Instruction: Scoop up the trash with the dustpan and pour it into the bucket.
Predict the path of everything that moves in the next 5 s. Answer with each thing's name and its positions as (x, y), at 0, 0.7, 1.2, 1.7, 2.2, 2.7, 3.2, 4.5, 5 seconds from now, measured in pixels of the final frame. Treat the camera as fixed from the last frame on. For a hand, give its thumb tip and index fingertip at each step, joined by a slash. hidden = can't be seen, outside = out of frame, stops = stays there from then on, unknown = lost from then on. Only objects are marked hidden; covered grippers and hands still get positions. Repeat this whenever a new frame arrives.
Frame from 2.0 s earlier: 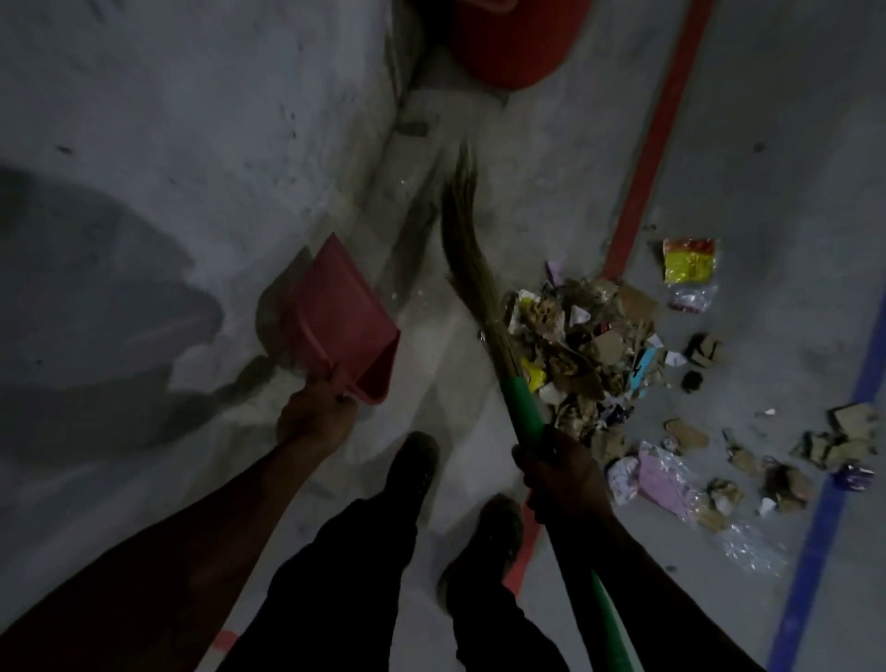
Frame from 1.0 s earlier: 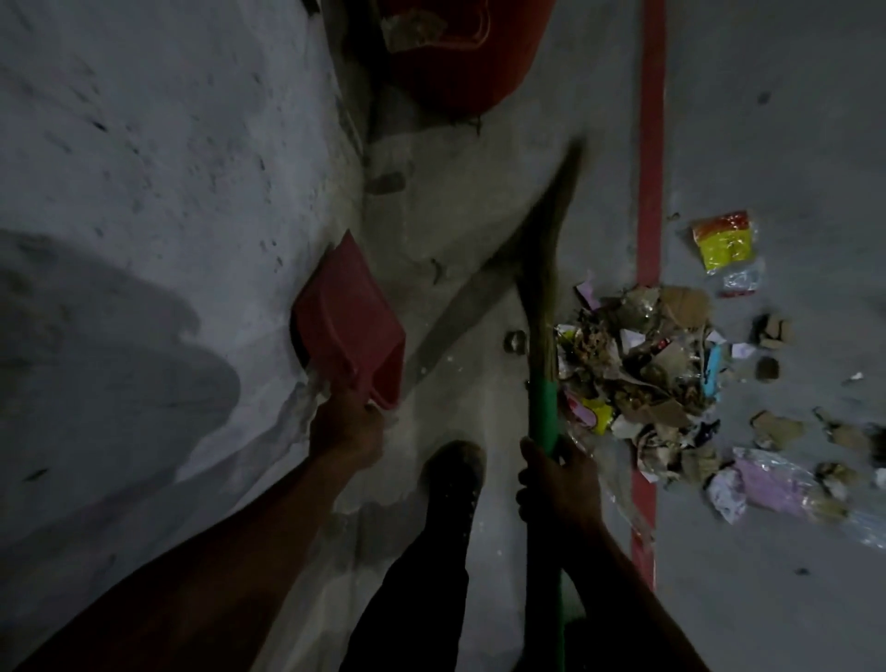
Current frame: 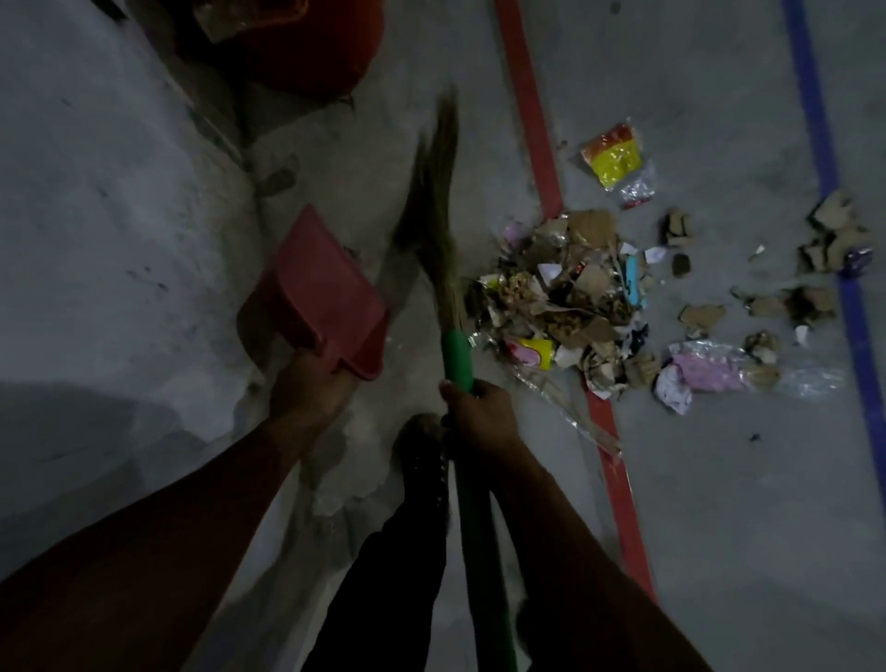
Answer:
red plastic dustpan: (321, 295) (482, 329) (710, 364) (744, 355) (723, 384) (677, 422) (637, 469) (613, 519) (630, 531)
grass broom with green handle: (455, 344) (668, 360) outside (874, 380) outside (815, 468) (866, 568) (845, 575) (833, 477)
pile of cardboard scraps and wrappers: (565, 302) (565, 302) (565, 302) (589, 252) (620, 267) (600, 275) (611, 302) (617, 325) (634, 320)
left hand: (356, 361)/(330, 358) (488, 391)/(466, 411) (690, 447)/(700, 457) (725, 428)/(731, 437) (713, 455)/(716, 470) (671, 496)/(671, 508) (618, 540)/(620, 557) (601, 582)/(600, 602) (630, 590)/(635, 619)
right hand: (439, 382)/(445, 395) (672, 435)/(678, 390) outside (866, 440)/(873, 429) outside (820, 538)/(820, 525) (854, 623)/(864, 624) (827, 653)/(832, 635) (854, 564)/(859, 546)

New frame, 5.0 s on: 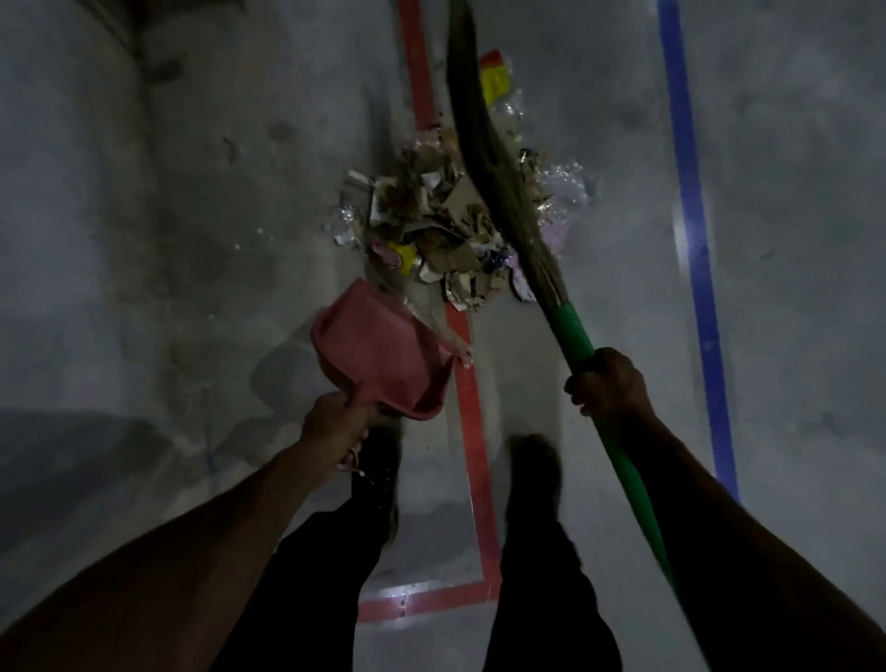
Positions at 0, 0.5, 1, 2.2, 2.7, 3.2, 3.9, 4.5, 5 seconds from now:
red plastic dustpan: (382, 351) (432, 401) (460, 432) (461, 292) (460, 290) (477, 262) (457, 276) (454, 277) (472, 322)
grass broom with green handle: (562, 314) (535, 288) (554, 312) (536, 230) (555, 230) (572, 229) (538, 196) (553, 264) (622, 326)
pile of cardboard scraps and wrappers: (446, 219) (446, 219) (446, 219) (469, 218) (466, 235) (469, 217) (449, 235) (447, 246) (465, 274)
left hand: (376, 403)/(369, 421) (436, 442)/(439, 456) (474, 487)/(474, 501) (467, 319)/(466, 331) (468, 333)/(462, 342) (479, 296)/(468, 309) (459, 318)/(452, 328) (462, 317)/(457, 329) (489, 394)/(485, 406)
right hand: (566, 388)/(579, 378) (546, 317)/(557, 306) (569, 347)/(579, 335) (552, 249)/(547, 230) unknown

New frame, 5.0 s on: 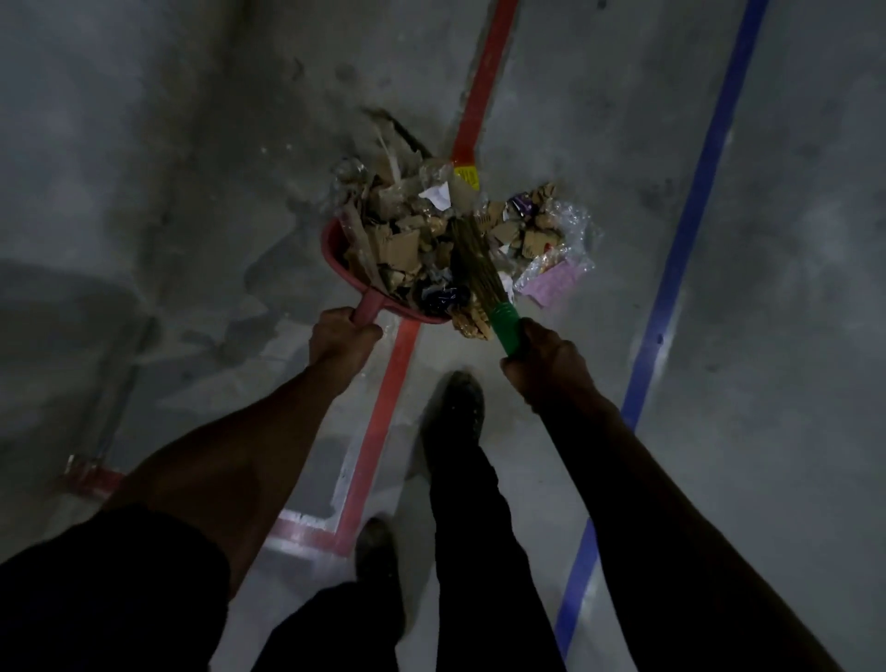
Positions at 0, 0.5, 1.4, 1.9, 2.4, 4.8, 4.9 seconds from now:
red plastic dustpan: (390, 263) (348, 178) outside outside outside outside outside
grass broom with green handle: (501, 313) (567, 282) outside outside outside hidden outside
pile of cardboard scraps and wrappers: (408, 229) (382, 92) outside outside outside outside outside
left hand: (380, 329)/(372, 336) (328, 306)/(317, 315) outside outside outside outside outside
right hand: (503, 357)/(510, 332) (572, 368)/(588, 290) outside outside outside unknown

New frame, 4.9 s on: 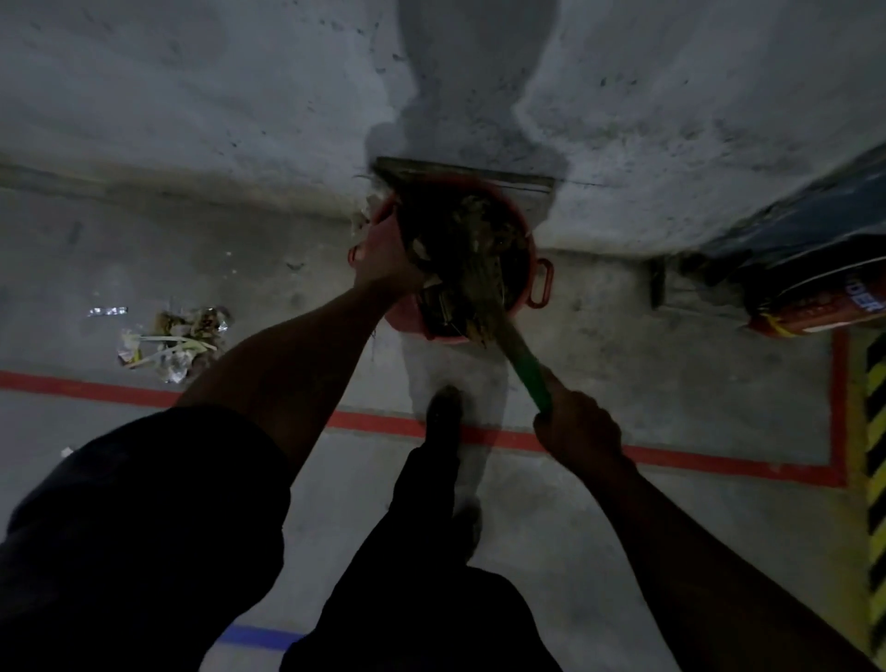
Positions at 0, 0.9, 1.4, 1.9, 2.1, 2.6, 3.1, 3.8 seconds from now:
red plastic dustpan: (383, 252) (365, 271) (253, 518) outside outside outside outside outside
grass broom with green handle: (519, 353) (502, 354) (488, 546) outside outside outside outside outside
pile of cardboard scraps and wrappers: (450, 260) (436, 267) (158, 407) stops
left hand: (437, 264)/(405, 209) (397, 294)/(368, 276) (250, 551)/(262, 569) outside outside outside outside outside
right hand: (542, 409)/(549, 354) (510, 407)/(515, 364) (477, 605)/(496, 566) outside outside outside outside outside

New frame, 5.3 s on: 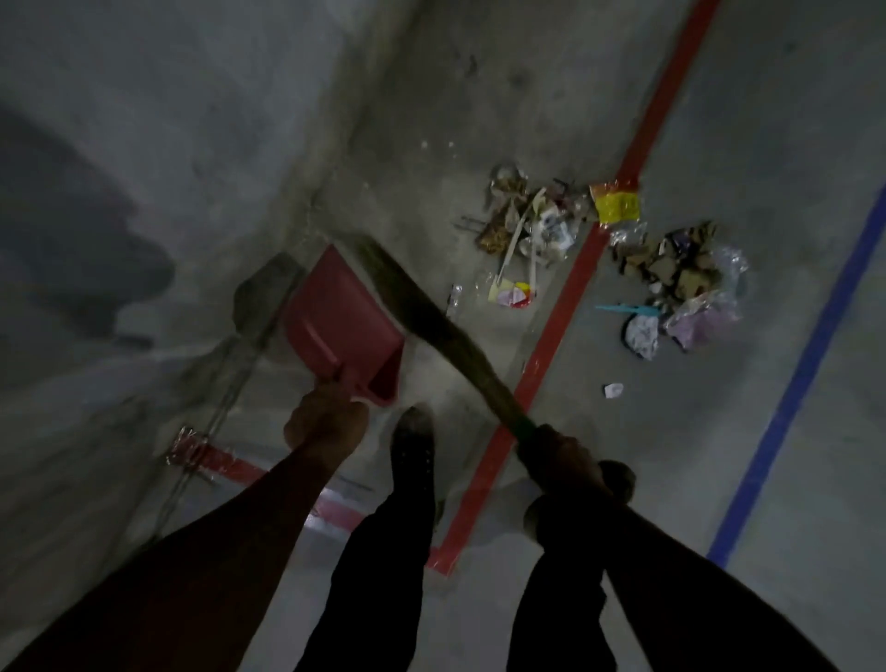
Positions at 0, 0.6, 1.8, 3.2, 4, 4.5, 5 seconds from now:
red plastic dustpan: (343, 327) (382, 301) (489, 291) hidden (570, 453) (625, 445) (620, 370)
grass broom with green handle: (516, 423) (510, 386) (658, 402) (795, 405) (740, 446) (737, 374) (731, 290)
pile of cardboard scraps and wrappers: (602, 256) (611, 252) (679, 283) (669, 298) (681, 311) (682, 305) (682, 302)
left hand: (354, 402)/(350, 371) (371, 362)/(348, 357) (475, 335)/(449, 335) unknown
right hand: (522, 440)/(537, 445) (499, 400)/(511, 404) (647, 413)/(653, 419) (786, 425)/(795, 423) (741, 469)/(752, 455) (736, 396)/(746, 387) (726, 302)/(730, 296)

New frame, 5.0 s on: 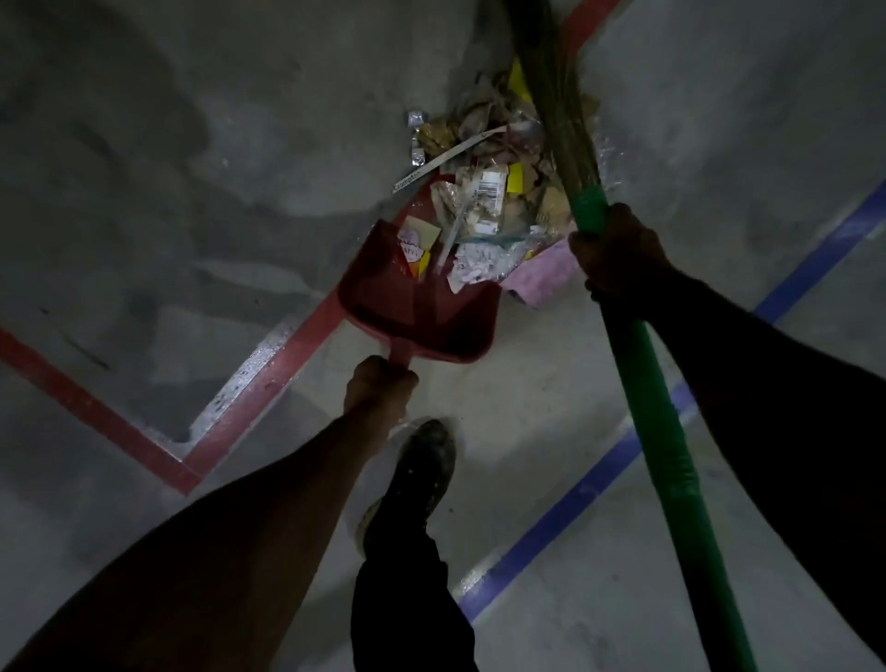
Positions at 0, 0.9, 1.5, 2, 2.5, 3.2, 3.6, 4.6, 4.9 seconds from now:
red plastic dustpan: (419, 295) (372, 254) (349, 171) (384, 157) (384, 165) (381, 168) (376, 147) outside hidden
grass broom with green handle: (591, 215) (524, 233) (454, 301) (513, 269) (489, 335) (427, 319) (460, 291) (245, 195) hidden
pile of cardboard scraps and wrappers: (491, 194) (473, 186) (391, 146) (408, 132) (396, 124) (392, 126) (388, 127) outside hidden
left hand: (409, 379)/(405, 383) (361, 325)/(360, 334) (302, 234)/(292, 238) (315, 183)/(306, 179) (312, 185)/(306, 180) (325, 206)/(314, 198) (312, 191)/(306, 183) (112, 27)/(77, 3) unknown
right hand: (576, 228)/(592, 227) (495, 254)/(525, 243) (436, 324)/(459, 314) (486, 280)/(504, 292) (458, 344)/(478, 349) (394, 326)/(425, 329) (431, 310)/(457, 304) (130, 255)/(294, 220) unknown

